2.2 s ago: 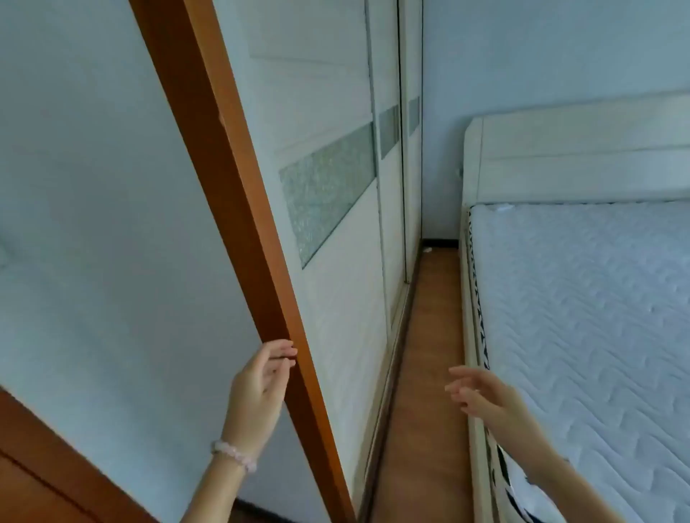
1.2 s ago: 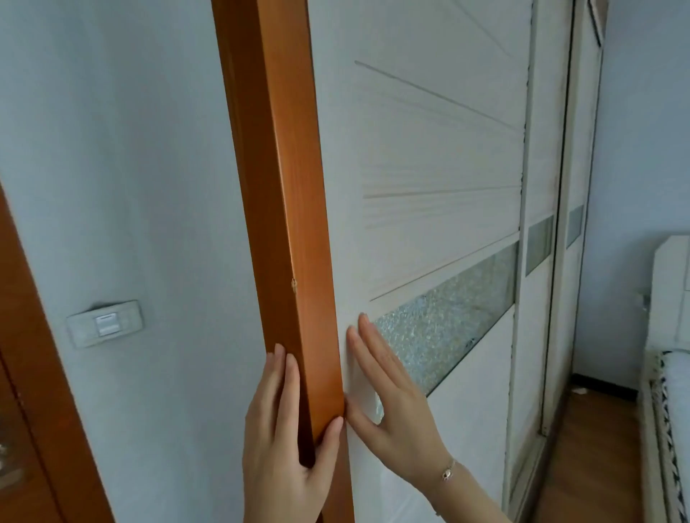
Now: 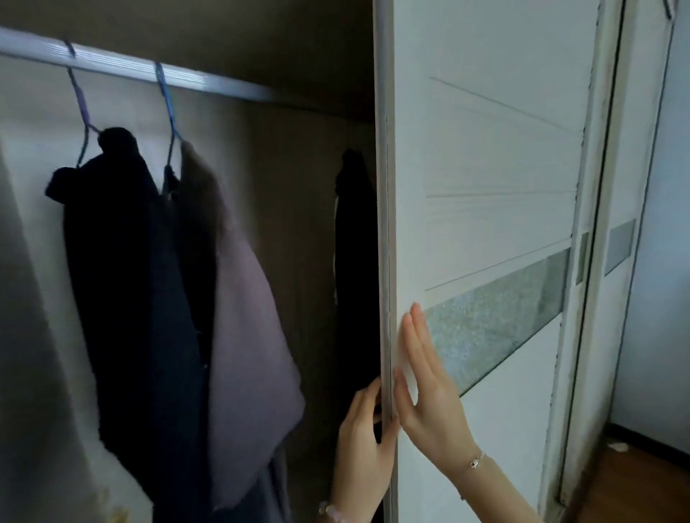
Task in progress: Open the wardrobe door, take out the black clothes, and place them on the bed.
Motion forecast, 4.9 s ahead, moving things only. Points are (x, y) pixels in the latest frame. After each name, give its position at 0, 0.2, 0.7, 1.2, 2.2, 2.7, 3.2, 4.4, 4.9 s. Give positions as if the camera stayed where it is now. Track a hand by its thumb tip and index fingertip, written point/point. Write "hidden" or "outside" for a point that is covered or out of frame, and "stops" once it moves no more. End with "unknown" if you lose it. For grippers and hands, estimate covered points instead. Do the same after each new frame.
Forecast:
white sliding wardrobe door: (483, 275) (513, 267) (541, 261) (548, 260) (540, 73) (540, 73) (540, 73) (540, 73) hidden
black trousers on purple hanger: (356, 291) (356, 291) (356, 291) (356, 291) (335, 251) (332, 237) (311, 230) (351, 518) outside
black Li-Ning T-shirt on blue hanger: hidden hidden (377, 264) (377, 264) (377, 264) (376, 248) (375, 233) (409, 459) outside
right hand: (394, 368)/(400, 311) (433, 346)/(439, 296) (482, 314)/(496, 273) (497, 303)/(512, 266) (359, 169)/(361, 169) (380, 167)/(373, 166) (387, 145)/(386, 141) (418, 394)/(405, 393) outside

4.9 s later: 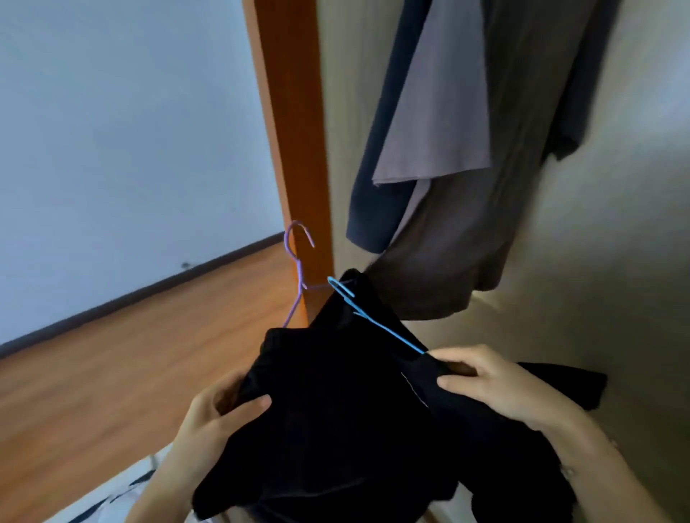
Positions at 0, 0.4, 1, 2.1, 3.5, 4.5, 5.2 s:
black trousers on purple hanger: (329, 421) (164, 382) outside outside hidden hidden hidden
black Li-Ning T-shirt on blue hanger: (496, 442) (320, 349) (135, 213) outside hidden hidden hidden
left hand: (267, 409)/(276, 387) (118, 350)/(110, 327) outside outside unknown
right hand: (429, 374)/(406, 358) (292, 278)/(270, 271) (113, 161)/(92, 159) outside unknown

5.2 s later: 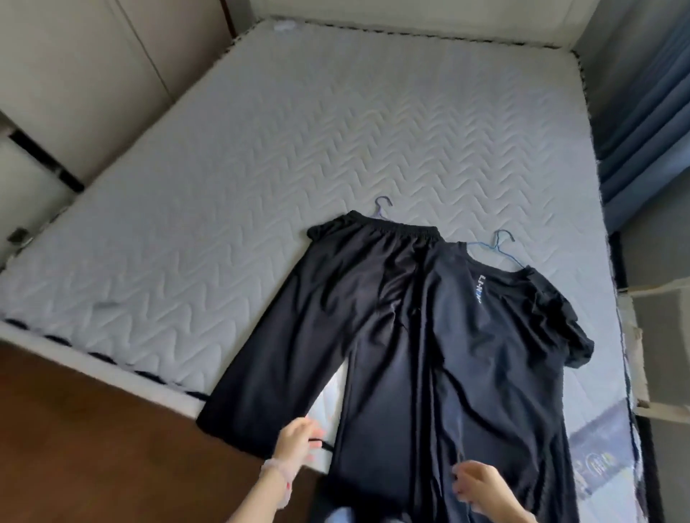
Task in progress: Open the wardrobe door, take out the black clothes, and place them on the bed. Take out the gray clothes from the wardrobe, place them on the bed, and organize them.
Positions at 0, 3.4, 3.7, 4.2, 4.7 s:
left hand: (311, 432)/(319, 436) outside outside outside outside
right hand: (458, 486)/(455, 493) outside outside outside outside

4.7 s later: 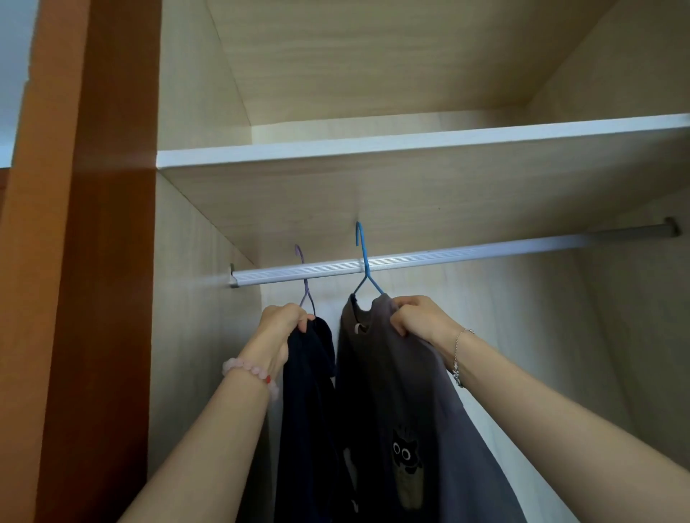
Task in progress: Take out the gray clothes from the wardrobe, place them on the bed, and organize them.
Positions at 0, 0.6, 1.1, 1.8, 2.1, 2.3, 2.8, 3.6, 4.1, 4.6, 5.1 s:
navy shorts on purple hanger: (307, 431) (312, 468) outside outside hidden hidden hidden hidden hidden hidden hidden
gray cat T-shirt on blue hanger: (410, 431) (449, 493) outside outside hidden hidden hidden hidden hidden hidden hidden
left hand: (295, 333)/(313, 323) (298, 348)/(315, 339) outside outside unknown
right hand: (406, 330)/(395, 326) (437, 379)/(414, 371) outside outside unknown

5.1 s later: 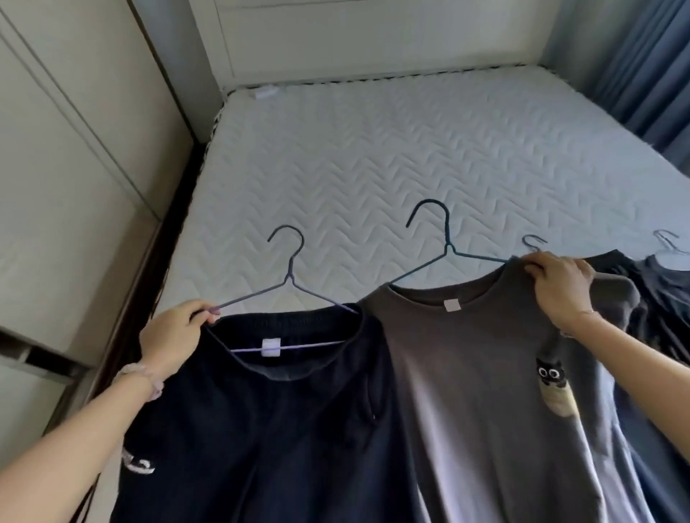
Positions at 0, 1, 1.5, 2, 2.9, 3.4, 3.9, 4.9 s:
navy shorts on purple hanger: (275, 448) (283, 456) (283, 456) (287, 456) (294, 453) (295, 449) (298, 444) (312, 433)
gray cat T-shirt on blue hanger: (501, 410) (290, 420) stops
left hand: (203, 306)/(219, 309) outside outside outside outside outside outside outside
right hand: (536, 264)/(522, 262) outside outside outside outside outside outside outside

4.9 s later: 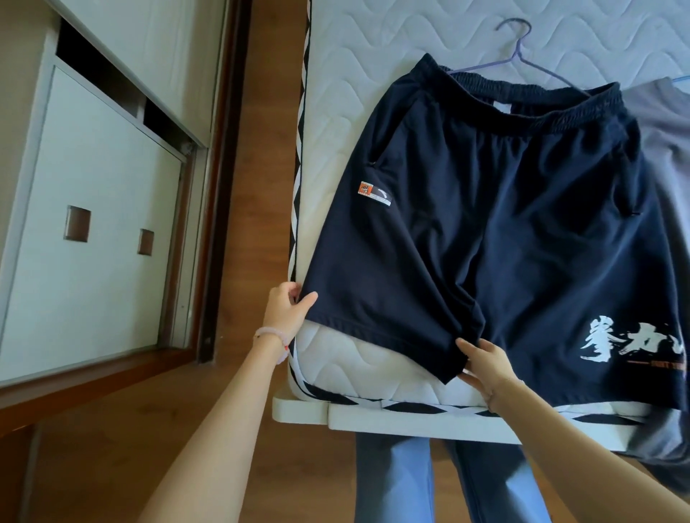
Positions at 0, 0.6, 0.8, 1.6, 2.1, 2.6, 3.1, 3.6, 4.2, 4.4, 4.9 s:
navy shorts on purple hanger: (496, 232) (460, 238) (449, 242) (399, 230) stops
gray cat T-shirt on blue hanger: (668, 173) (668, 173) (668, 173) outside outside outside outside outside outside outside outside
left hand: (311, 292)/(300, 285) (258, 297)/(252, 291) (316, 326)/(310, 309) (650, 413)/(648, 411) (667, 419)/(680, 430) (620, 418)/(622, 432) (636, 387)/(585, 389) outside outside outside outside
right hand: (456, 339)/(454, 337) (396, 383)/(394, 380) (492, 396)/(483, 384) outside outside outside outside outside outside outside outside

